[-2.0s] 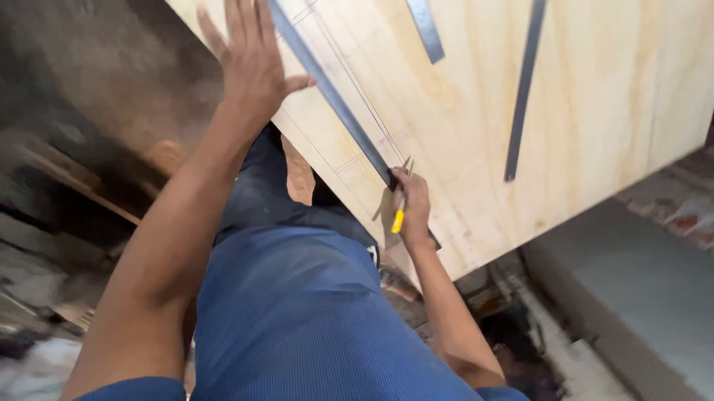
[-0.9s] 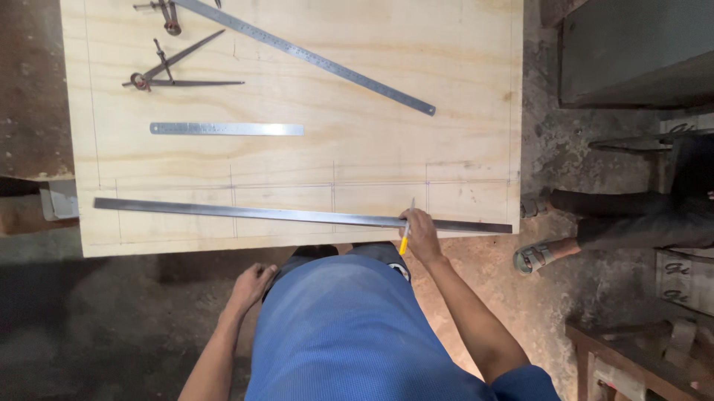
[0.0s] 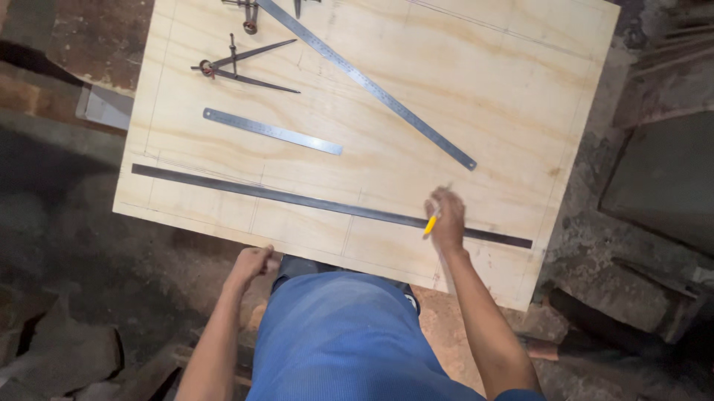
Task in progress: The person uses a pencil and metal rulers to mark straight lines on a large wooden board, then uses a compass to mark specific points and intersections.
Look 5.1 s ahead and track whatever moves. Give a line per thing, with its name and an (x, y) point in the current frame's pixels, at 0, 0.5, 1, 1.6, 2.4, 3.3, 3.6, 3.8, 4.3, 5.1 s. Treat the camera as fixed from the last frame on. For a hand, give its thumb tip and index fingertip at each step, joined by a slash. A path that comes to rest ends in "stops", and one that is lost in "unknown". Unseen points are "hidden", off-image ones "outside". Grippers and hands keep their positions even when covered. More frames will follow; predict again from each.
pen with yellow cap: (436, 214) (416, 176) (468, 114) (543, 19) (540, 9) (542, 20) (541, 15) (539, 16) (544, 8) (545, 10)
small metal divider compass: (298, 6) (298, 6) (399, 40) (517, 32) (510, 28) (508, 35) (510, 33) stops
long graduated steel ruler: (359, 78) (341, 70) (354, 93) stops
large plywood board: (363, 117) (392, 97) stops
left hand: (272, 243)/(273, 254) (286, 36)/(280, 46) (399, 48)/(396, 38) (505, 40)/(502, 38) (507, 24)/(508, 22) (509, 24)/(509, 23) (507, 24)/(509, 24) (511, 25)/(510, 24) (510, 26)/(509, 21) (508, 31)/(509, 24)
right hand: (428, 204)/(435, 196) (408, 169)/(423, 150) (478, 98)/(467, 88) (522, 7)/(526, 16) (520, 2)/(519, 10) (520, 13)/(518, 19) (519, 6)/(521, 11) (522, 9)/(525, 10) stops

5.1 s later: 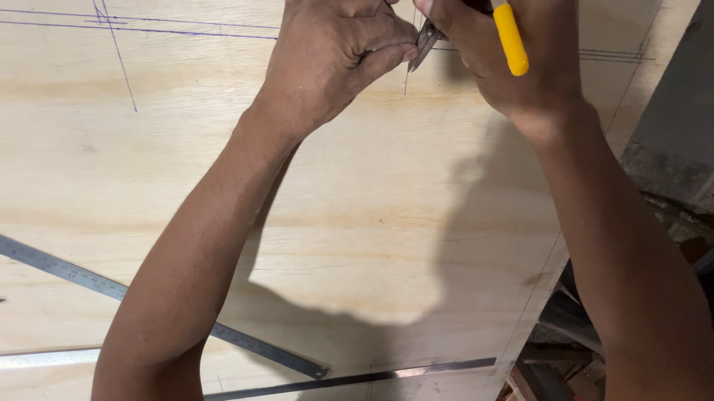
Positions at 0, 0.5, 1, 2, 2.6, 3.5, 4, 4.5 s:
pen with yellow cap: (503, 17) (504, 88) (598, 329) (399, 388) (403, 393) (405, 394) outside outside
small metal divider compass: (430, 33) (452, 47) (556, 279) (375, 370) (375, 378) (375, 377) outside (378, 396)
left hand: (410, 59)/(410, 40) (413, 70)/(408, 57) (401, 102)/(391, 83) (356, 372)/(356, 369) (358, 380)/(360, 375) (361, 384)/(358, 380) outside (350, 397)/(347, 393)
right hand: (441, 4)/(434, 16) (439, 32)/(445, 21) (546, 275)/(568, 267) (364, 375)/(370, 365) (368, 378)/(374, 383) (371, 377)/(376, 379) (357, 398)/outside (373, 389)/(379, 387)

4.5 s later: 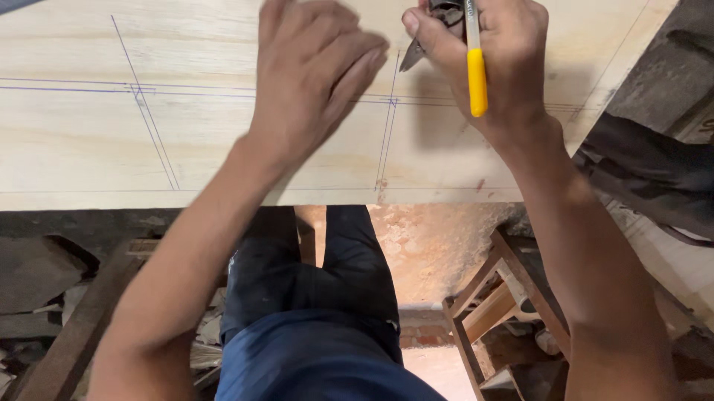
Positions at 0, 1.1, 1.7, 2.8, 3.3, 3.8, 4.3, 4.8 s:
pen with yellow cap: (474, 50) (465, 97) (486, 122) (98, 12) (90, 13) (81, 82) (107, 22) (92, 24)
small metal divider compass: (426, 37) (434, 63) (430, 65) (94, 16) (87, 21) (66, 23) (90, 21) (94, 25)
left hand: (371, 66)/(367, 55) (332, 229)/(343, 217) (216, 197)/(232, 180) (108, 43)/(107, 37) (109, 46)/(101, 34) (93, 54)/(87, 42) (97, 48)/(90, 35) (114, 49)/(107, 34)
right hand: (419, 16)/(430, 11) (412, 48)/(440, 37) (417, 67)/(447, 44) outside outside/(36, 3) (0, 9)/(10, 12) outside/(49, 0) outside/(36, 9)

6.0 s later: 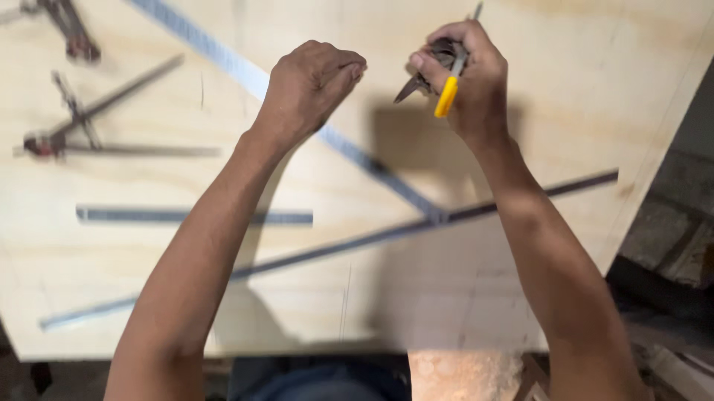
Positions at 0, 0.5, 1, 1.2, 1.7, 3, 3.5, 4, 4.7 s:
pen with yellow cap: (457, 67) outside outside outside outside outside outside outside (365, 31)
small metal divider compass: (426, 74) outside outside outside outside outside outside outside outside
left hand: (357, 75)/(357, 68) outside outside outside outside outside outside outside (332, 194)/(327, 186)
right hand: (417, 61)/(432, 43) outside outside outside outside outside outside outside (355, 12)/outside

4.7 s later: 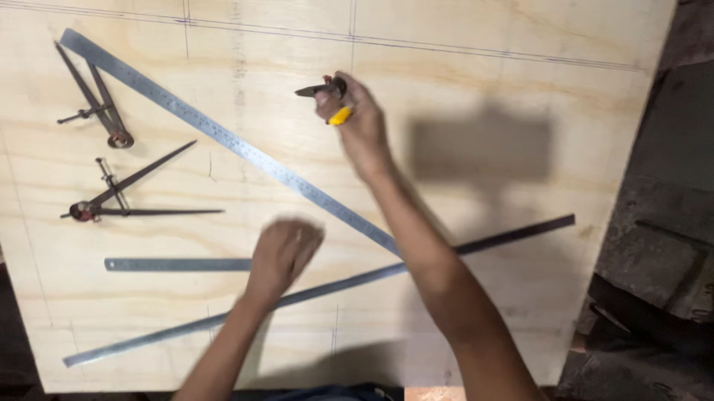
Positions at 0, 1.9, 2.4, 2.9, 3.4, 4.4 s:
pen with yellow cap: (340, 109) (487, 354) (472, 359) (475, 341) (461, 362) (536, 205)
long dark metal straightedge: (329, 287) hidden hidden (451, 211) (459, 178) (464, 175)
small metal divider compass: (321, 89) hidden hidden hidden (290, 132) (290, 132)
right hand: (331, 97)/(344, 75) (483, 342)/(486, 319) (451, 329)/(459, 327) (458, 315)/(463, 312) (446, 329)/(452, 326) (506, 176)/(510, 173)

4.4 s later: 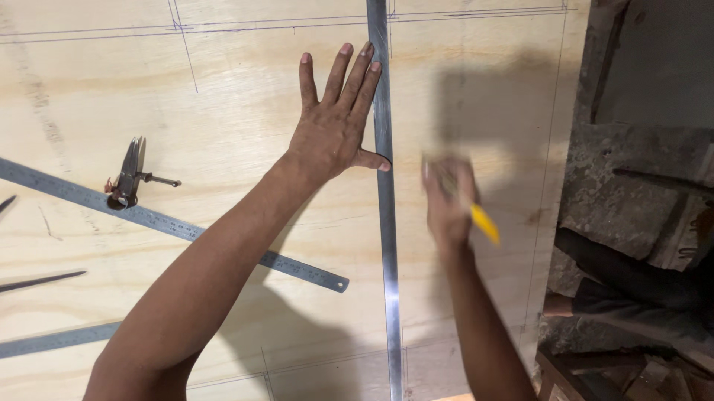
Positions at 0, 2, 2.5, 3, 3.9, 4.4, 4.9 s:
pen with yellow cap: (466, 205) (422, 387) (420, 388) (467, 312) (441, 40) (437, 299) (390, 351)
long dark metal straightedge: (385, 178) (383, 261) (384, 269) (382, 182) (388, 198) (387, 191) (394, 239)
right hand: (429, 175)/(434, 171) (405, 359)/(411, 351) (404, 353)/(409, 346) (426, 276)/(432, 273) (410, 35)/(409, 34) (413, 293)/(416, 279) (385, 371)/(399, 362)

